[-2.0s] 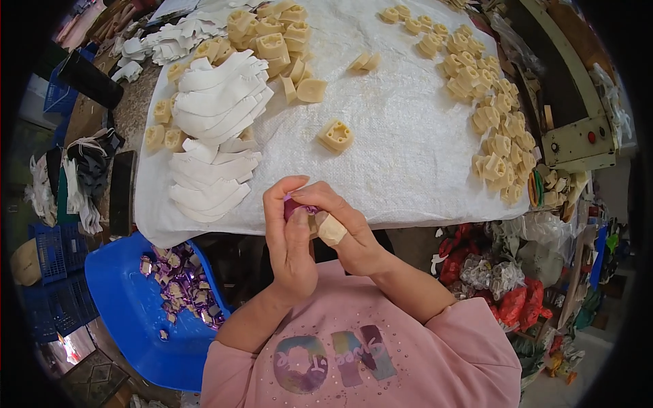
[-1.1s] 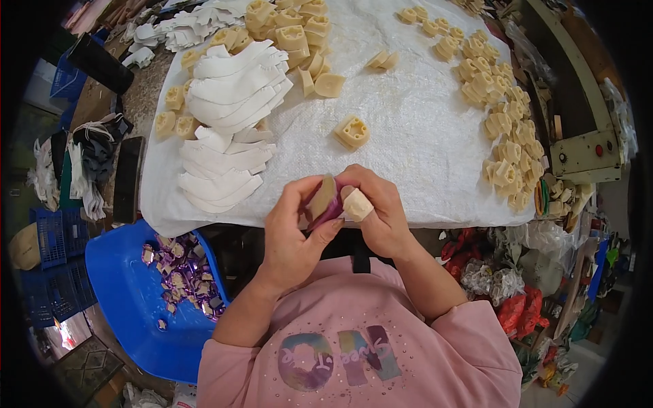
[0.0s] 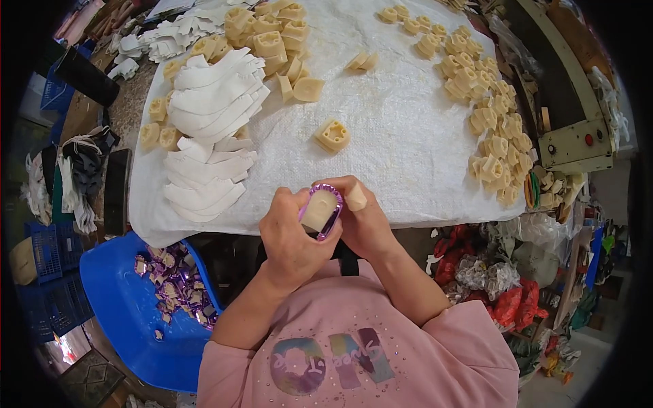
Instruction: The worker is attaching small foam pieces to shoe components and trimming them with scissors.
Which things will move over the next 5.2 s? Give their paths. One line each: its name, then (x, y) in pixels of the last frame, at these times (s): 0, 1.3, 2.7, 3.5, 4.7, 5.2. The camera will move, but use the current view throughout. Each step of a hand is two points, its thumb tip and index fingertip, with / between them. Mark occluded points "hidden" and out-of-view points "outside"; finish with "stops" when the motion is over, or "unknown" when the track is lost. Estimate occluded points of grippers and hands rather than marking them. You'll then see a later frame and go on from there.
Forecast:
purple foil-covered shoe heel: (320, 211) (347, 203) (308, 212) (309, 210) (314, 230) (269, 219)
scissors with green and orange handles: (532, 188) (531, 180) (397, 223) (388, 213) (407, 251) (432, 141)
left hand: (333, 212)/(310, 197) (326, 188)/(349, 171) (315, 229)/(311, 182) (305, 212)/(313, 177) (297, 210)/(333, 210) (245, 209)/(279, 194)
right hand: (342, 189)/(319, 189) (531, 191)/(536, 173) (410, 242)/(404, 200) (402, 233)/(396, 195) (418, 262)/(414, 233) (446, 174)/(443, 146)

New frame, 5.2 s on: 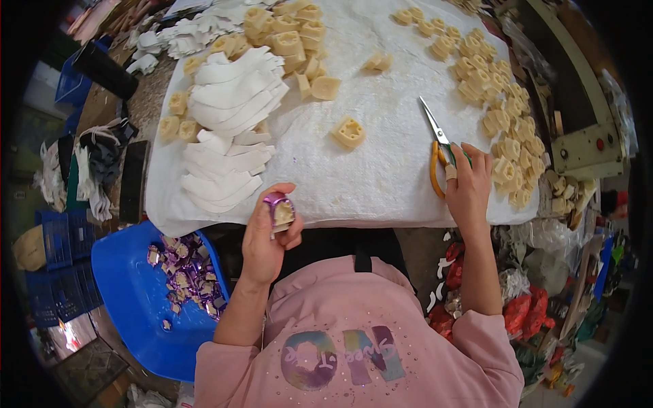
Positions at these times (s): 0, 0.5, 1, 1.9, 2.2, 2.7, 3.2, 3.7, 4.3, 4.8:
purple foil-covered shoe heel: (281, 212) (230, 220) (186, 239) hidden hidden hidden hidden hidden hidden hidden
white-backed purple foil strip: hidden hidden hidden hidden hidden (200, 179) (203, 183) (318, 143) (287, 203) (310, 149)
left hand: (258, 202)/(291, 189) (205, 214)/(231, 189) (183, 242)/(180, 225) (210, 206)/(190, 186) (202, 206)/(190, 185) (202, 204)/(193, 180) (199, 188)/(198, 185) (201, 191)/(196, 189) (316, 213)/(300, 180) (306, 156)/(321, 144)
right hand: (456, 173)/(452, 145) (299, 253)/(274, 237) (277, 219)/(267, 208) (212, 194)/(210, 186) (206, 194)/(206, 185) (213, 187)/(210, 180) (220, 189)/(213, 182) (358, 140)/(349, 132) (302, 221)/(298, 205) (349, 144)/(345, 133)

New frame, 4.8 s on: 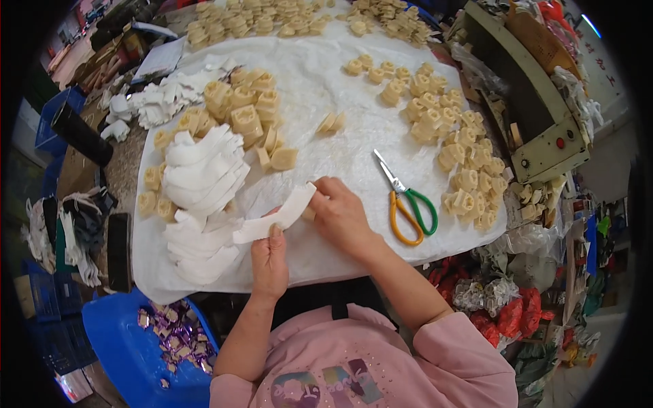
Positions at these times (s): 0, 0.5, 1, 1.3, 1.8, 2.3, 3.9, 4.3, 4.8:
white-backed purple foil strip: (278, 218) (306, 237) (267, 226) (257, 250) (260, 264) (259, 270) (291, 273) (293, 274) (302, 260)
beige plastic shoe heel: hidden hidden (337, 188) (328, 229) (292, 277) (289, 274) (297, 282) (303, 277) (287, 279)
left hand: (274, 227)/(287, 213) (317, 231)/(322, 204) (270, 232)/(283, 214) (253, 256)/(267, 236) (260, 277)/(281, 253) (266, 281)/(280, 253) (294, 276)/(287, 270) (298, 283)/(293, 283) (281, 286)/(283, 287)
right hand: (313, 208)/(308, 199) (334, 209)/(317, 184) (346, 203)/(344, 187) (335, 241)/(336, 217) (300, 272)/(298, 270) (304, 270)/(294, 263) (319, 282)/(303, 279) (312, 284)/(300, 276) (313, 270)/(304, 261)

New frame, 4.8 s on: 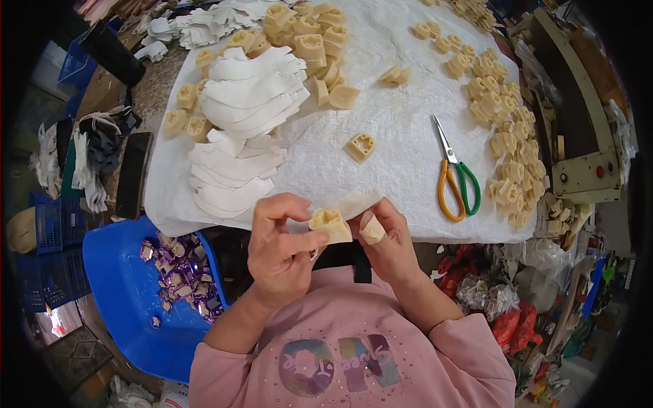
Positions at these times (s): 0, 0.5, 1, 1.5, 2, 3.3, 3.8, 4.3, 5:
white-backed purple foil strip: (348, 206) (349, 213) (353, 230) (325, 216) (335, 212) (349, 217) (329, 202) (321, 204) (331, 236)
beige plastic shoe heel: (330, 224) (350, 224) (347, 240) (336, 220) (345, 217) (353, 234) (337, 217) (333, 211) (340, 223)
left hand: (319, 232)/(325, 232) (337, 238)/(342, 231) (331, 240)/(333, 241) (331, 222)/(327, 217) (340, 219)/(336, 211) (334, 225)/(345, 185) (322, 213)/(319, 174) (295, 208)/(313, 165) (334, 234)/(337, 202)
right hand: (356, 220)/(346, 209) (376, 224)/(353, 216) (358, 229)/(346, 202) (355, 205)/(347, 179) (351, 217)/(352, 202) (355, 212)/(343, 203) (347, 222)/(326, 203) (351, 205)/(335, 185) (353, 200)/(348, 203)

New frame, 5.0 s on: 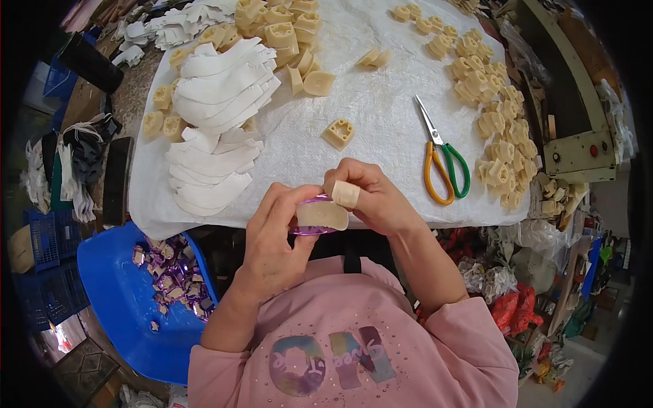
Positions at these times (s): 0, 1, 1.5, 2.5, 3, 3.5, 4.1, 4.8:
white-backed purple foil strip: (312, 228) (317, 191) (262, 199) hidden hidden hidden hidden hidden
beige plastic shoe heel: (320, 214) (311, 210) (255, 214) hidden hidden hidden hidden hidden
white-backed purple foil strip: hidden hidden hidden hidden hidden (280, 167) (301, 195) (273, 185)
beige plastic shoe heel: (338, 133) (338, 133) (338, 133) (338, 133) (338, 133) (338, 133) (338, 133) (356, 149)
left hand: (315, 225)/(316, 192) (329, 209)/(300, 197) (266, 213)/(237, 204) (183, 199)/(163, 170) (179, 188)/(163, 171) (175, 191)/(163, 176) (305, 207)/(303, 178) (254, 187)/(278, 166)
right hand: (333, 189)/(328, 192) (334, 185)/(310, 187) (289, 194)/(277, 177) (197, 196)/(186, 189) (203, 202)/(192, 200) (325, 143)/(330, 139) (330, 177)/(324, 160) (368, 164)/(355, 140)

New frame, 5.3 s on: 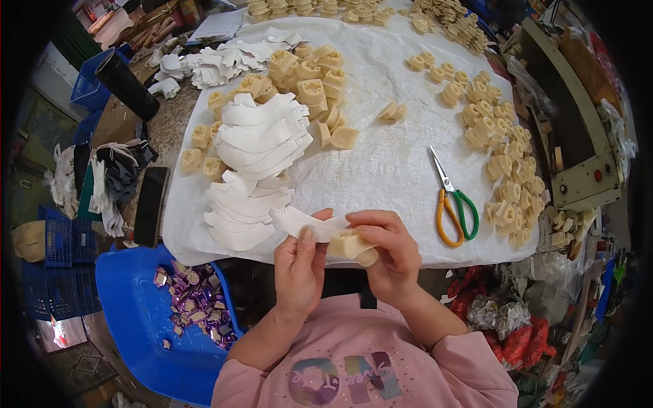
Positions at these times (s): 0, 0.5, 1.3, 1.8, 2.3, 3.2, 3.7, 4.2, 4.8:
white-backed purple foil strip: (311, 226) (314, 235) (320, 243) (335, 244) (346, 251) (356, 230) (357, 240) (355, 257) (337, 246)
beige plastic shoe heel: (347, 245) (349, 251) (339, 239) (347, 238) (352, 261) (335, 253) (357, 249) (356, 269) (355, 250)
left hand: (308, 230)/(327, 212) (313, 245)/(336, 229) (315, 245)/(322, 235) (334, 252)/(340, 234) (349, 252)/(343, 249) (324, 260)/(330, 262) (343, 262)/(349, 254) (345, 266)/(341, 272) (343, 249)/(340, 241)
right hand: (354, 247)/(359, 227) (356, 249)/(359, 241) (358, 255)/(348, 247) (360, 249)/(353, 242) (362, 262)/(354, 256) (364, 256)/(356, 240) (374, 251)/(354, 243) (360, 266)/(350, 237) (359, 249)/(354, 233)

